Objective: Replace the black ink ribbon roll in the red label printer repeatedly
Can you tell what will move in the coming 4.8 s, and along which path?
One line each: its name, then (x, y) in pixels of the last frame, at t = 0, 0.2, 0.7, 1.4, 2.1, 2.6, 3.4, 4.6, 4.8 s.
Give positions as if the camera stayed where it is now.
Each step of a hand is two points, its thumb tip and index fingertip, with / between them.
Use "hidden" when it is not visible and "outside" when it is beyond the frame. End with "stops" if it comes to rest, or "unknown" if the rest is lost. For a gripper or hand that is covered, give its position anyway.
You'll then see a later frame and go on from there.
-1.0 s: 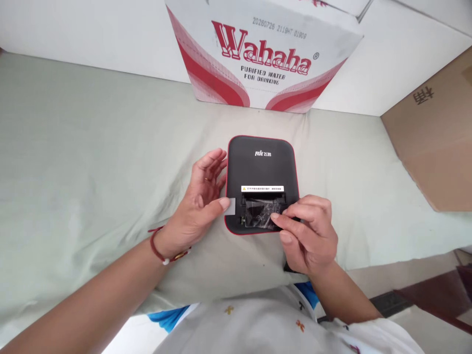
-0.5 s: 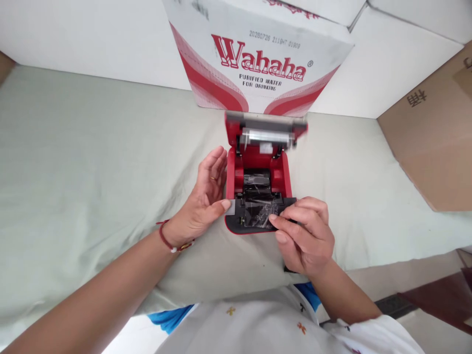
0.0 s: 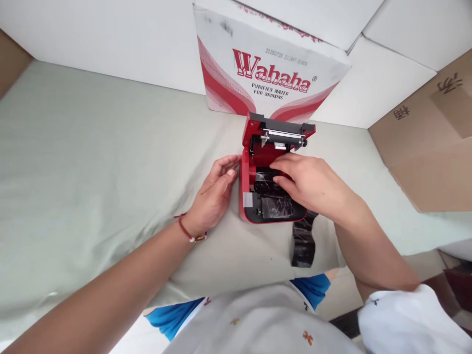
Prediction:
black lid of red label printer: (279, 131) (279, 131) (279, 131) (279, 131) (279, 131) (279, 131) (275, 150) (274, 165) (274, 164)
crinkled black ink ribbon roll: (268, 185) (267, 184) (343, 180) (327, 218) (334, 202) stops
smooth black ink ribbon roll: (303, 240) (303, 240) (303, 240) (303, 240) (283, 196) (268, 184) (266, 192) (271, 205) (271, 205)
left hand: (237, 168)/(239, 159) (238, 171)/(238, 163) (231, 199)/(228, 201) (232, 198)/(229, 200) (236, 202)/(244, 189) (267, 239)/(286, 237) (271, 235)/(281, 230) (236, 189)/(253, 192) (236, 195)/(255, 191)
right hand: (278, 175)/(269, 173) (274, 177)/(270, 175) (349, 192)/(340, 171) (304, 212)/(294, 203) (290, 186)/(279, 176) (277, 169)/(270, 165) (290, 154)/(283, 138) (284, 204)/(274, 189) (289, 221)/(273, 209)

